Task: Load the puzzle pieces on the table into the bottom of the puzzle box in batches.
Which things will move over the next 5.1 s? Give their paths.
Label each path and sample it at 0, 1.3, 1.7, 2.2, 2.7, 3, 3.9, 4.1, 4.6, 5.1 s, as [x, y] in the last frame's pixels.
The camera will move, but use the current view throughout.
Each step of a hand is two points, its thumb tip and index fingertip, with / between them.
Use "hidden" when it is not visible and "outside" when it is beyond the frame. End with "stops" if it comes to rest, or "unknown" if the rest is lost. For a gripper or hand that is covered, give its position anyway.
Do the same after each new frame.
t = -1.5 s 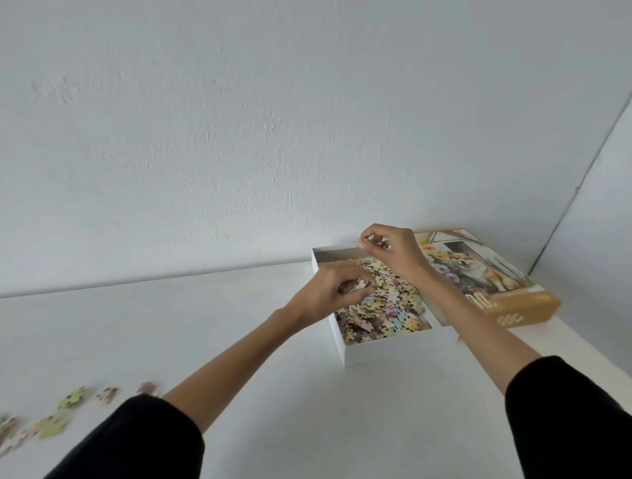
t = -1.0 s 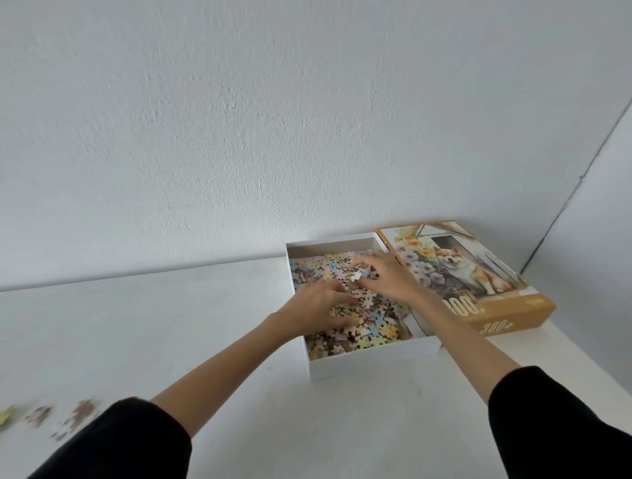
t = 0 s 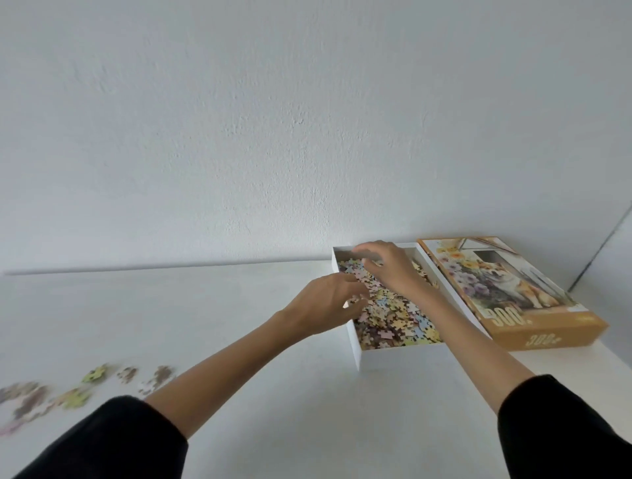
handful of puzzle pieces: [35, 401] [35, 401] [35, 401] [35, 401] [35, 401] [27, 409] [56, 399] [59, 394] [33, 402] [19, 412]
handful of puzzle pieces: [156, 379] [156, 379] [156, 379] [156, 379] [162, 368] [173, 367] [175, 367] [185, 360] [167, 363] [169, 370]
left hand: [366, 296]/[367, 295] [65, 408]/[62, 362] [23, 394]/[50, 379] outside/[31, 392] [2, 439]/[12, 423] [11, 433]/[5, 421] [73, 408]/[83, 388] [76, 406]/[73, 395] [28, 371]/[56, 373] [33, 426]/[57, 395]
right hand: [363, 260]/[351, 250] [103, 404]/[135, 356] [125, 404]/[151, 367] [127, 393]/[129, 384] [128, 373]/[120, 379] [117, 391]/[122, 377] [136, 353]/[118, 358] [144, 359]/[135, 358] [101, 385]/[107, 383] [106, 410]/[114, 396]

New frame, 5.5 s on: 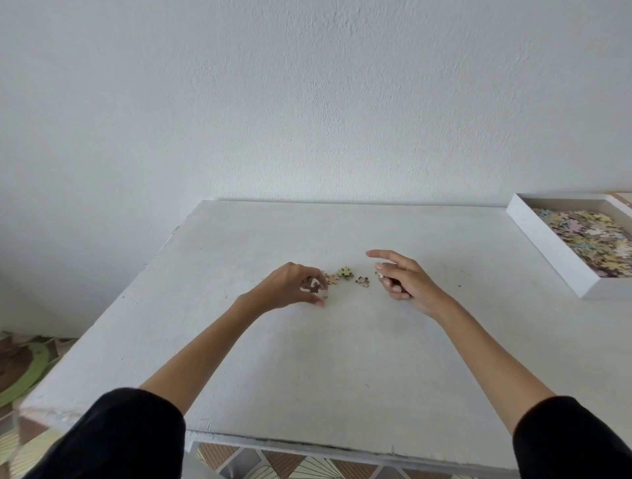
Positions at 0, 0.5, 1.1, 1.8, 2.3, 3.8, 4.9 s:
handful of puzzle pieces: [311, 284] [315, 282] [328, 271] [326, 266] [312, 275] [315, 275] [292, 277]
handful of puzzle pieces: [387, 279] [387, 271] [376, 281] [387, 272] [363, 274] [365, 271] [343, 281]
left hand: [325, 304]/[323, 289] [312, 269]/[323, 275] [345, 273]/[342, 260] [335, 261]/[343, 265] [322, 257]/[317, 280] [335, 282]/[333, 273] [316, 290]/[310, 278]
right hand: [376, 268]/[366, 258] [373, 267]/[375, 278] [361, 284]/[370, 285] [374, 269]/[364, 271] [344, 276]/[349, 271] [352, 278]/[361, 276] [320, 282]/[316, 273]

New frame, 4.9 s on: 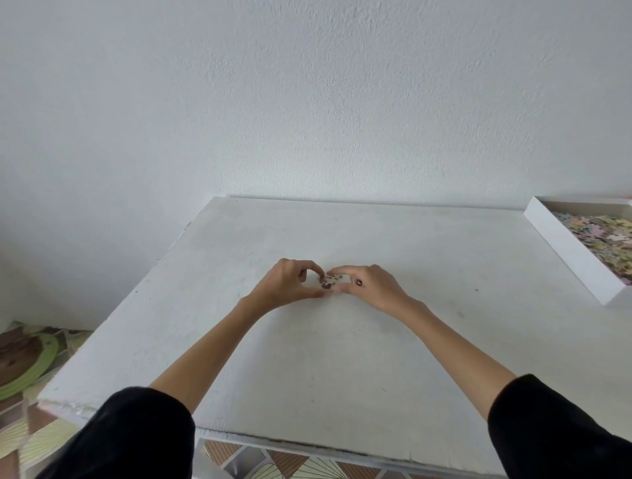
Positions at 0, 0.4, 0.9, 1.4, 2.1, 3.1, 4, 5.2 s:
handful of puzzle pieces: [306, 277] [298, 277] [299, 277] [302, 273] [308, 274] [311, 269] [343, 254] [623, 226]
handful of puzzle pieces: [357, 281] [351, 280] [368, 279] [352, 284] [362, 276] [367, 270] [395, 266] outside
left hand: [330, 290]/[324, 278] [319, 292]/[312, 281] [311, 285]/[300, 281] [304, 265]/[316, 273] [327, 284]/[320, 279] [333, 271]/[333, 261] [357, 251]/[357, 263] outside
right hand: [334, 282]/[330, 272] [334, 285]/[342, 282] [367, 269]/[355, 266] [328, 295]/[318, 278] [356, 273]/[346, 278] [354, 250]/[346, 268] [383, 249]/[373, 266] outside

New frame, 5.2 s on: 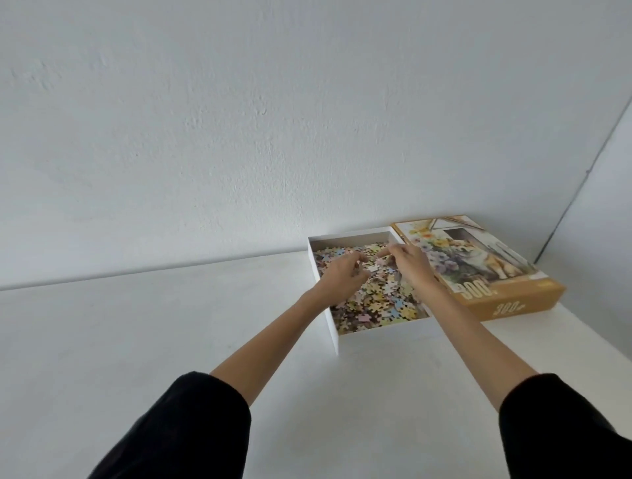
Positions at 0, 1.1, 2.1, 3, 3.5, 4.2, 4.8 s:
white puzzle box bottom: [371, 289] [345, 300] [89, 446] [60, 465] stops
left hand: [371, 268]/[369, 261] [317, 274]/[314, 267] [53, 404]/[76, 378] [110, 418]/[134, 370] [102, 414]/[117, 353] [108, 465]/[121, 372] [109, 385]/[112, 347]
right hand: [390, 242]/[376, 257] [376, 281]/[361, 265] [148, 400]/[140, 371] [133, 399]/[146, 367] [131, 397]/[148, 345] [152, 371]/[172, 334] [136, 377]/[153, 352]

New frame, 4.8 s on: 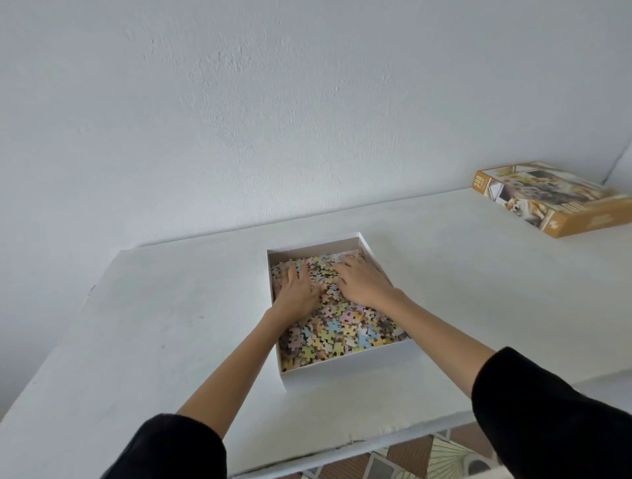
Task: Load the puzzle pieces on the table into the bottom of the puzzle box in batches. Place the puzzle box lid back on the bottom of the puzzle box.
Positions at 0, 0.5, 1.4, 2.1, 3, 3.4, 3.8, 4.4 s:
orange puzzle box lid with dog picture: [551, 196] [551, 196] [540, 201] [528, 200] [373, 231] [333, 265] [328, 273] [329, 285]
left hand: [319, 281]/[304, 261] [369, 226]/[367, 225] [544, 183]/[518, 174] [533, 192]/[509, 184] [362, 223]/[343, 217] [308, 263]/[291, 252] [297, 274]/[283, 262] [305, 291]/[291, 278]
right hand: [337, 275]/[335, 263] [414, 231]/[407, 222] [574, 180]/[569, 168] [566, 184]/[568, 173] [411, 226]/[417, 220] [361, 269]/[374, 261] [350, 280]/[360, 260] [353, 292]/[362, 263]

